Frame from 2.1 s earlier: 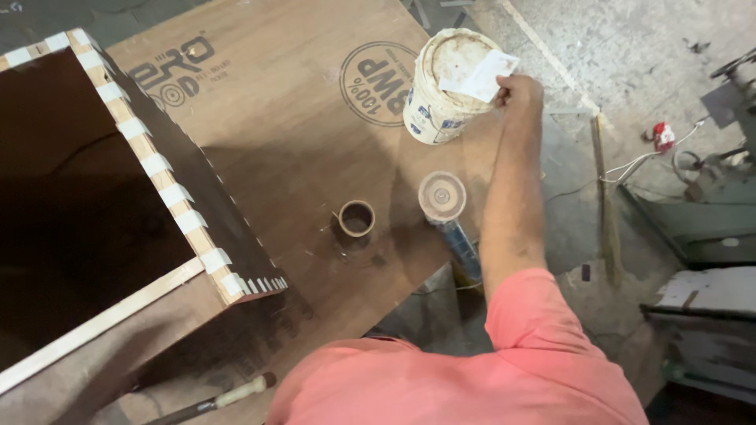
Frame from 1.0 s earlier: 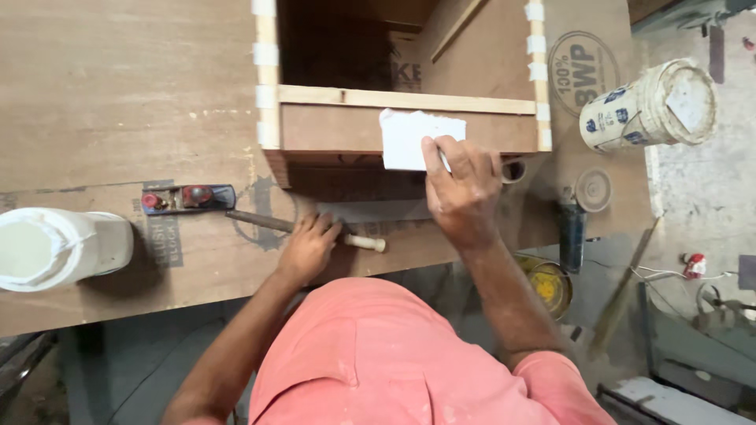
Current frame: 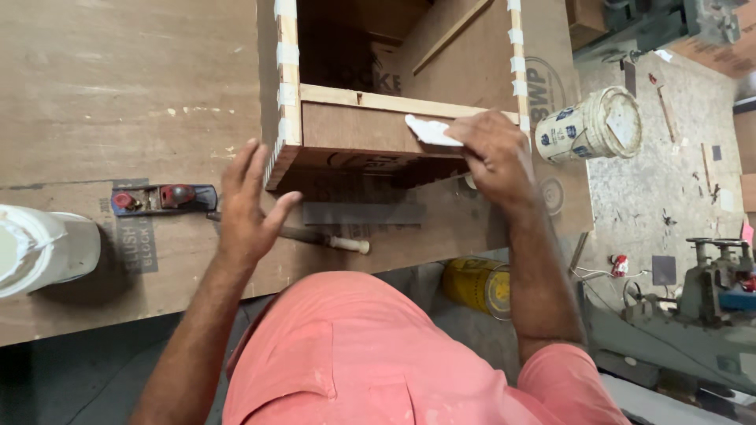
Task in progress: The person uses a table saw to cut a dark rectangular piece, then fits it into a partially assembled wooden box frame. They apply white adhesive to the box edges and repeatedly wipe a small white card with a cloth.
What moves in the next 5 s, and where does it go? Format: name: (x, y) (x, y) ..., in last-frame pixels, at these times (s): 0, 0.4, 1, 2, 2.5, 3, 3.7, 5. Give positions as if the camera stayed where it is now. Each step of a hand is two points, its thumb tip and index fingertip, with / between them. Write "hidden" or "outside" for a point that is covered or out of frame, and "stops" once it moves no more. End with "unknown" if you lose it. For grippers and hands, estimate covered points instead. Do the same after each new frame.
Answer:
small white glue spreader card: (435, 131) (469, 130) (445, 167) (649, 131) (639, 116) stops
white card coated with dried glue: (621, 123) (621, 123) (621, 123) (621, 123) (618, 122) (652, 113) (623, 174) (598, 177)
left hand: (296, 194)/(261, 145) (294, 170)/(263, 124) (237, 244)/(233, 238) (432, 242)/(442, 234) (451, 230)/(458, 219) (478, 219)/(485, 208) (566, 166)/(566, 152) (561, 185)/(560, 179)
right hand: (466, 144)/(447, 130) (473, 148)/(472, 122) (468, 168)/(456, 150) (655, 135)/(660, 125) (595, 138)/(605, 122) (643, 117)/(638, 116) (614, 170)/(608, 164) (586, 179)/(587, 175)

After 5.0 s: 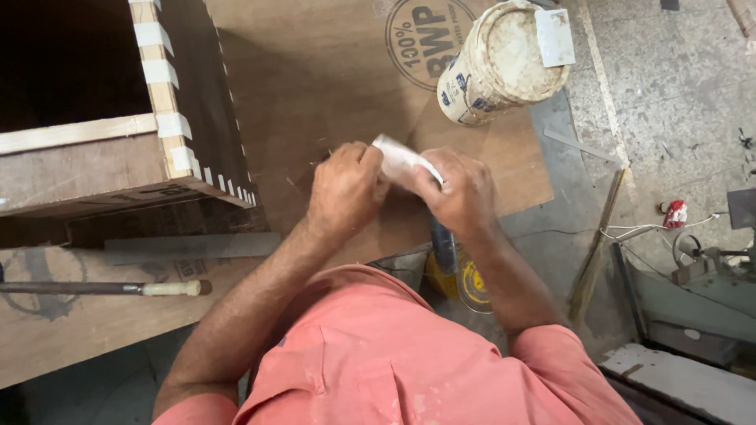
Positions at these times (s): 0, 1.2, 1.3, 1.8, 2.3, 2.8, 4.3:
white card coated with dried glue: (405, 163) (415, 172) (421, 182) (480, 144) (508, 174) (513, 176) (507, 165)
left hand: (385, 178)/(377, 171) (393, 157)/(393, 167) (390, 158)/(390, 167) (380, 151)/(378, 157) (491, 114)/(501, 104) (501, 148)/(499, 142) (485, 139)/(484, 131)
right hand: (422, 161)/(425, 154) (427, 187)/(428, 173) (431, 187)/(430, 174) (486, 158)/(481, 145) (499, 184)/(504, 177) (500, 187)/(510, 182) (491, 179)/(501, 179)

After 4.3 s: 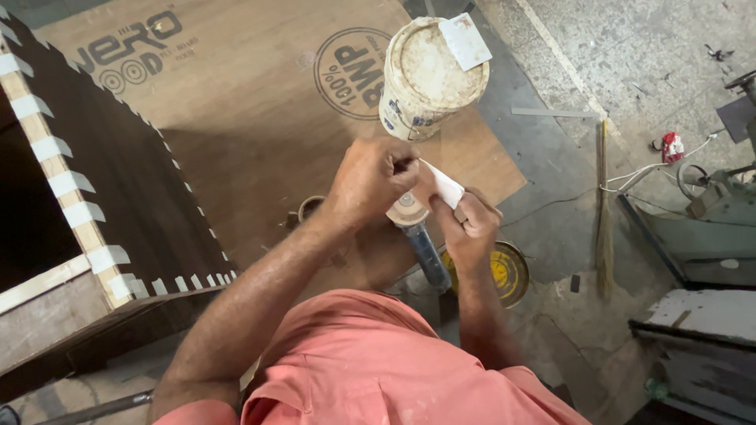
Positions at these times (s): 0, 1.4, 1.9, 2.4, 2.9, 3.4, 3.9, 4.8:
white card coated with dried glue: (439, 184) (450, 195) (442, 190) (343, 212) (230, 236) (293, 303) outside (310, 332)
left hand: (413, 165)/(412, 157) (434, 178)/(427, 196) (413, 185)/(411, 164) (301, 154)/(299, 141) (229, 247)/(186, 232) (207, 412)/(211, 393) outside (315, 396)/(319, 393)

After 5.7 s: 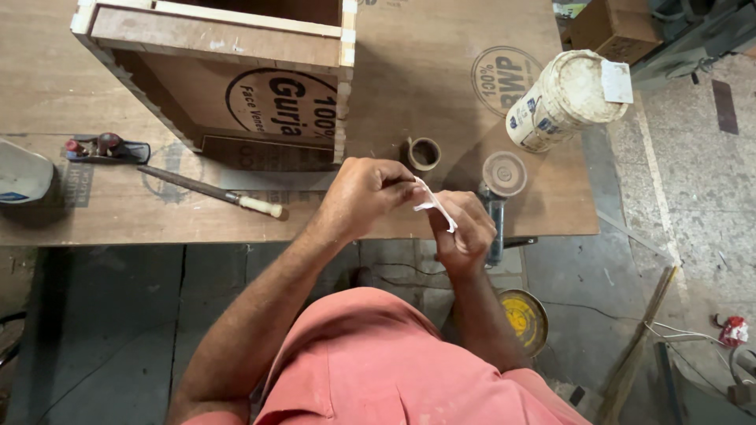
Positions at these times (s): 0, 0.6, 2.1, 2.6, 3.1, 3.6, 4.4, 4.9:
white card coated with dried glue: (435, 205) (491, 173) hidden hidden hidden hidden hidden hidden
left hand: (420, 189)/(420, 182) (334, 187)/(318, 206) (452, 252)/(475, 240) (479, 321)/(503, 324) (571, 347)/(569, 358) outside outside outside
right hand: (432, 203)/(436, 196) (486, 187)/(499, 176) (464, 272)/(480, 249) (470, 346)/(477, 346) (578, 360)/(617, 355) outside outside outside

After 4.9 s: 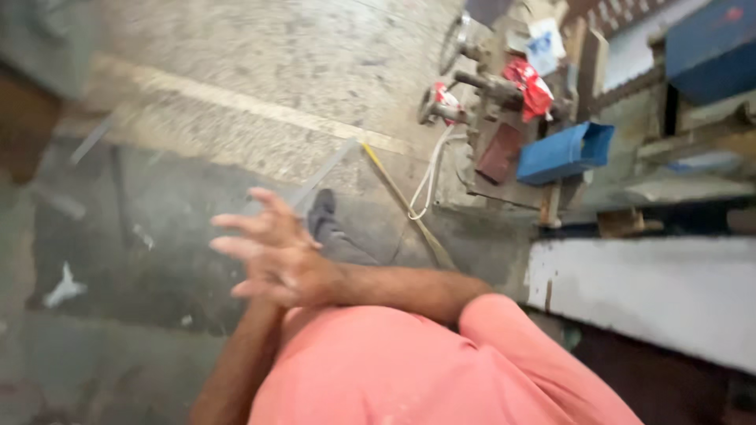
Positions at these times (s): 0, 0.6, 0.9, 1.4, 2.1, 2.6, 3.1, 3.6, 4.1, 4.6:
left hand: (298, 211)/(300, 198) outside outside outside outside outside unknown
right hand: (239, 294)/(222, 249) outside outside outside outside outside outside outside outside outside

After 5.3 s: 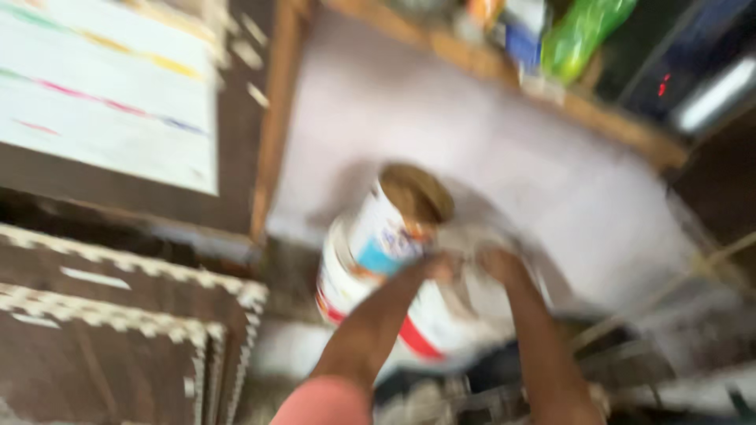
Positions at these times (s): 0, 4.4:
left hand: (470, 288)/(475, 275) outside

